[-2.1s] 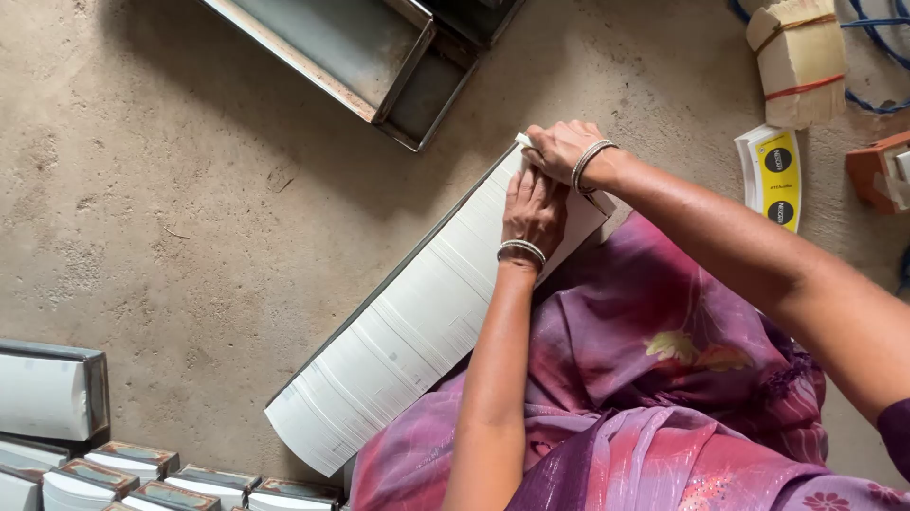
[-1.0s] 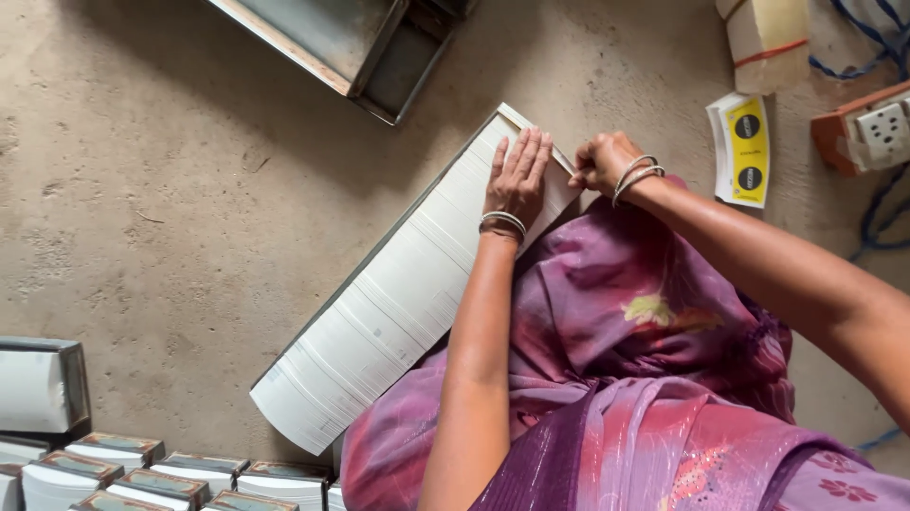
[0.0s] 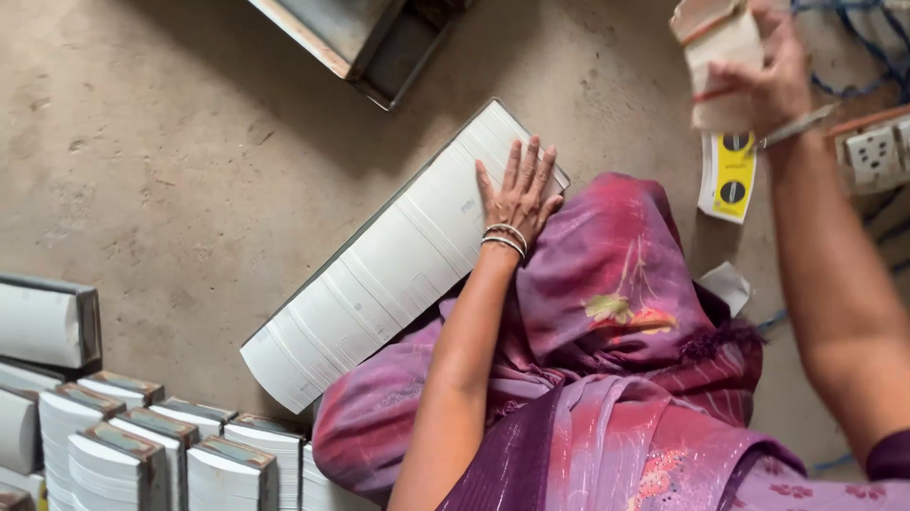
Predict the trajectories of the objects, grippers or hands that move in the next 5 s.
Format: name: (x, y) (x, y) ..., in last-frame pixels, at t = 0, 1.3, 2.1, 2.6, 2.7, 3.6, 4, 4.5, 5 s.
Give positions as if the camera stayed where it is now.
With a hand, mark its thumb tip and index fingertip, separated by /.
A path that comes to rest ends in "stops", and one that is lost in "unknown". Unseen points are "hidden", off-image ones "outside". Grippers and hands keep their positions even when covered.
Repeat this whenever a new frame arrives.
long metal tray filled with white paper blanks: (404, 258) (343, 333) (302, 356) (298, 380) stops
rubber-banded bundle of cream paper: (721, 64) (425, 261) (400, 246) (323, 257) (354, 237) (320, 285) (301, 377) (215, 462) (233, 489)
left hand: (559, 197)/(553, 148) (403, 337)/(404, 321) (248, 411)/(237, 416) (235, 460)/(226, 480) (237, 456)/(226, 476) (236, 467)/(244, 484) (220, 489)/(225, 493) outside outside
right hand: (711, 57)/(743, 5) (451, 169)/(470, 133) (440, 242)/(439, 208) (368, 210)/(356, 190) (409, 222)/(371, 188) (379, 288)/(349, 275) (356, 344)/(310, 339) (278, 428)/(238, 416) (273, 452)/(240, 478)

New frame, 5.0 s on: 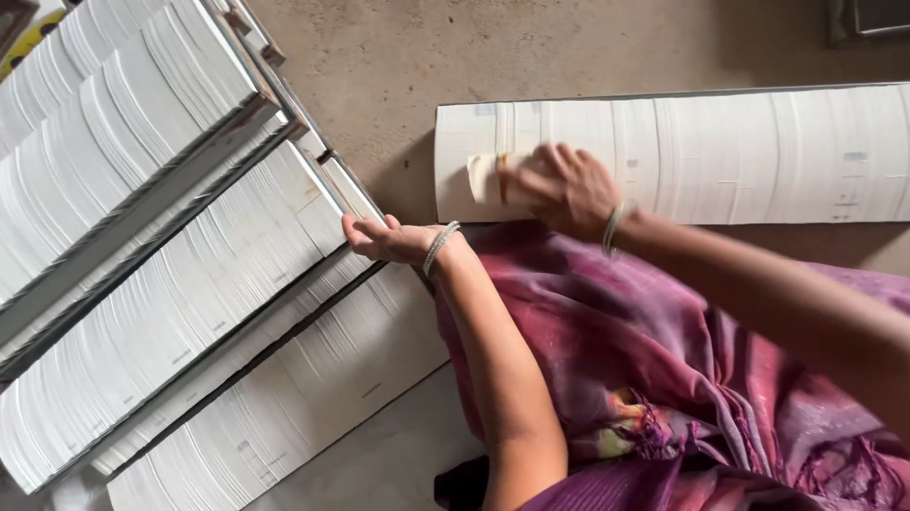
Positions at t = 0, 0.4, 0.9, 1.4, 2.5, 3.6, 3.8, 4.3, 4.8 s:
long metal tray filled with white paper blanks: (682, 159) (682, 159) (682, 159) (682, 159) (682, 159) (766, 169) (776, 170) (875, 178) (884, 172)
rubber-banded bundle of cream paper: (515, 180) (480, 182) (450, 116) (485, 53) outside outside outside stops
left hand: (352, 225)/(342, 213) (349, 246)/(341, 222) (353, 239)/(347, 216) (376, 193)/(367, 184) (465, 145)/(413, 145) (434, 143)/(412, 176) (448, 136)/(436, 180) (447, 121)/(452, 162) (435, 125)/(457, 136)
right hand: (531, 191)/(500, 177) (514, 198)/(471, 176) (464, 146)/(443, 96) (492, 112)/(469, 60) (882, 101)/outside outside outside outside outside

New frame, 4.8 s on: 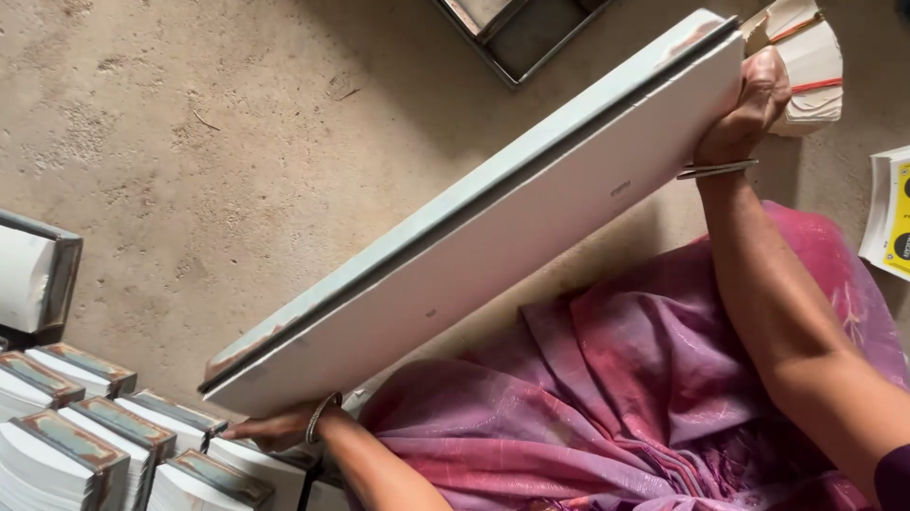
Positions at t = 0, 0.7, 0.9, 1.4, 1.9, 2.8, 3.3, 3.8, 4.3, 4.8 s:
long metal tray filled with white paper blanks: (498, 234) (507, 227) (493, 255) (476, 246) (480, 224) (486, 222) (472, 222) (470, 231) (459, 221) (459, 221)
left hand: (219, 426)/(268, 388) (251, 396)/(271, 376) (263, 384)/(292, 408) (538, 163)/(528, 130) (560, 105)/(558, 99) (559, 109)/(565, 85) (591, 84)/(587, 56) (673, 145)/(669, 111) (679, 104)/(648, 105) (680, 110)/(658, 111)
right hand: (724, 68)/(707, 96) (702, 69)/(696, 94) (698, 67)/(695, 92) (656, 171)/(677, 107) (647, 212)/(620, 164) (664, 163)/(727, 99) (652, 175)/(652, 150) (754, 43)/outside (904, 60)/outside (839, 166)/(903, 155)

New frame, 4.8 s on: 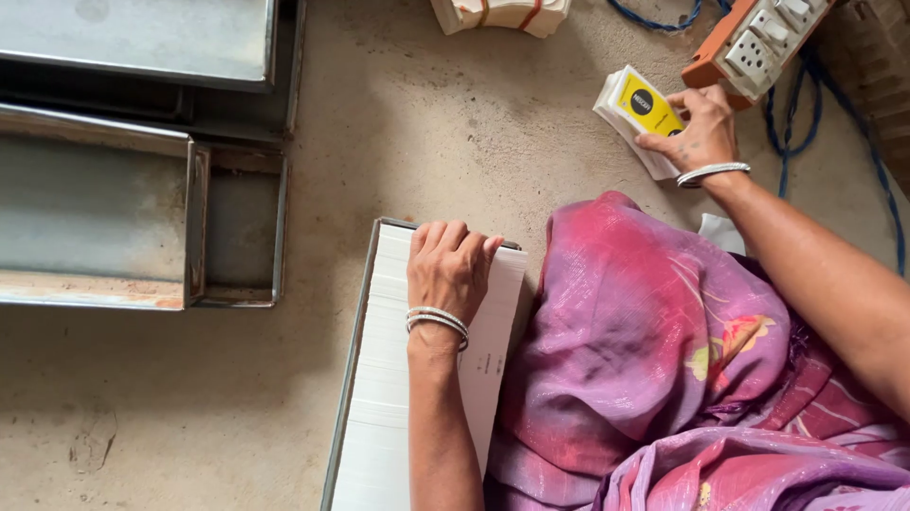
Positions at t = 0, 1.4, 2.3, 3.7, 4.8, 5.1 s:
thin batch of yellow printed paper cup blanks: (651, 116) (501, 133) (535, 172) (500, 181) (491, 235) (479, 229)
left hand: (500, 238)/(483, 247) (508, 252)/(480, 267) (523, 248)/(491, 271) (519, 255)/(493, 274) (515, 261)/(512, 257) (502, 272)/(504, 267)
right hand: (637, 143)/(669, 105) (493, 150)/(484, 134) (482, 178)/(484, 165) (459, 180)/(461, 167) (416, 233)/(422, 223) (405, 245)/(438, 222)

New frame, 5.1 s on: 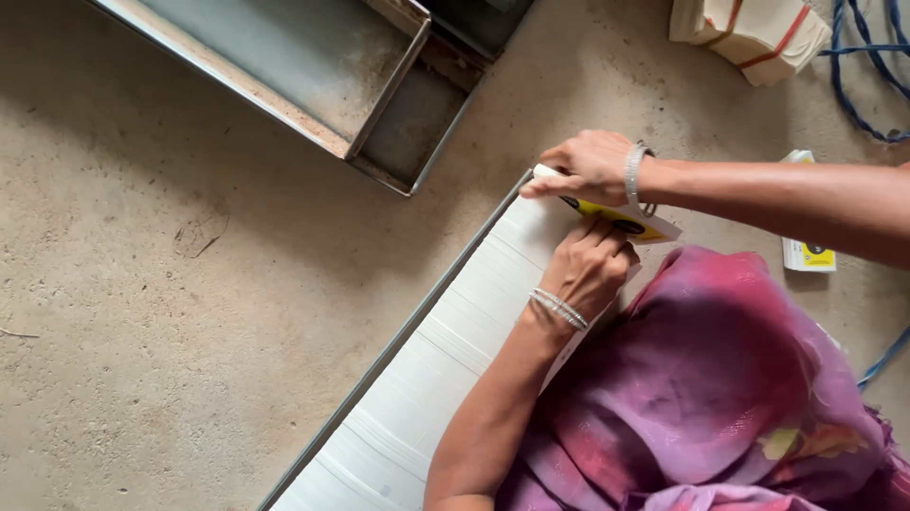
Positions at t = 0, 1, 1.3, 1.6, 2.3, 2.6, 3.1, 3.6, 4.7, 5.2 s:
long metal tray filled with white paper blanks: (424, 397) (424, 397) (424, 397) (424, 397) (424, 397) (424, 397) (424, 397) (424, 397) (453, 336) (448, 317)
rubber-banded bundle of cream paper: (746, 33) (746, 33) (746, 33) (746, 33) outside (829, 68) (687, 154) (652, 188) outside outside
thin batch of yellow printed paper cup blanks: (609, 209) (590, 206) (613, 214) (627, 213) hidden hidden hidden hidden hidden hidden
left hand: (620, 259)/(622, 255) (613, 233)/(620, 208) (601, 224)/(612, 192) (628, 214)/(620, 189) (630, 362)/(647, 289) (613, 337)/(638, 279) (579, 322)/(616, 273) (589, 320)/(600, 265) (569, 96)/(557, 105) (576, 103)/(576, 100)
right hand: (531, 192)/(566, 185) (631, 236)/(629, 228) (641, 241)/(658, 234) (636, 245)/(658, 239) (852, 30)/outside (827, 107)/outside (703, 169)/(706, 106) (658, 214)/(675, 152) (645, 298)/(676, 271) (676, 260)/(694, 214)

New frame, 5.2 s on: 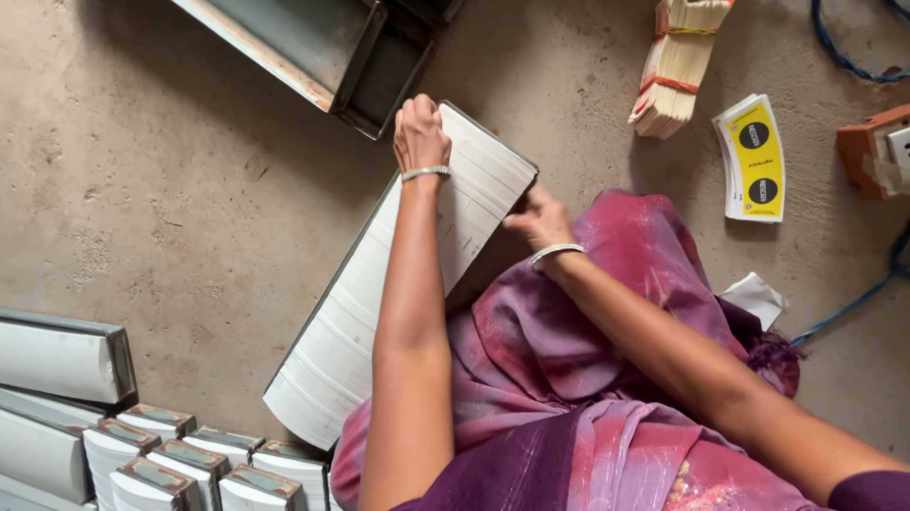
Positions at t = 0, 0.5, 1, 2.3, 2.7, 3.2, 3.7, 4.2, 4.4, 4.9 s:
long metal tray filled with white paper blanks: (391, 277) (397, 286) (392, 294) (391, 284) (391, 288) (373, 326) (401, 290) (393, 285) (381, 272) (388, 282)
rubber-banded bundle of cream paper: (678, 64) (678, 64) (678, 64) (678, 64) (658, 47) (435, 191) (365, 120) (396, 163) (412, 132) (347, 162)
left hand: (435, 118)/(433, 116) (433, 121)/(438, 113) (431, 123)/(441, 115) (444, 113)/(437, 113) (512, 205)/(492, 167) (491, 285)/(474, 260) (315, 433)/(314, 458) (304, 442)/(318, 443) (301, 440)/(318, 440) (297, 445)/(318, 439)
right hand: (509, 226)/(522, 191) (533, 188)/(515, 164) (517, 176)/(518, 174) (516, 205)/(512, 189) (631, 72)/outside (462, 187)/(439, 134) (395, 141)/(361, 106) (398, 156)/(379, 123) (424, 142)/(427, 96) (372, 178)/(345, 148)

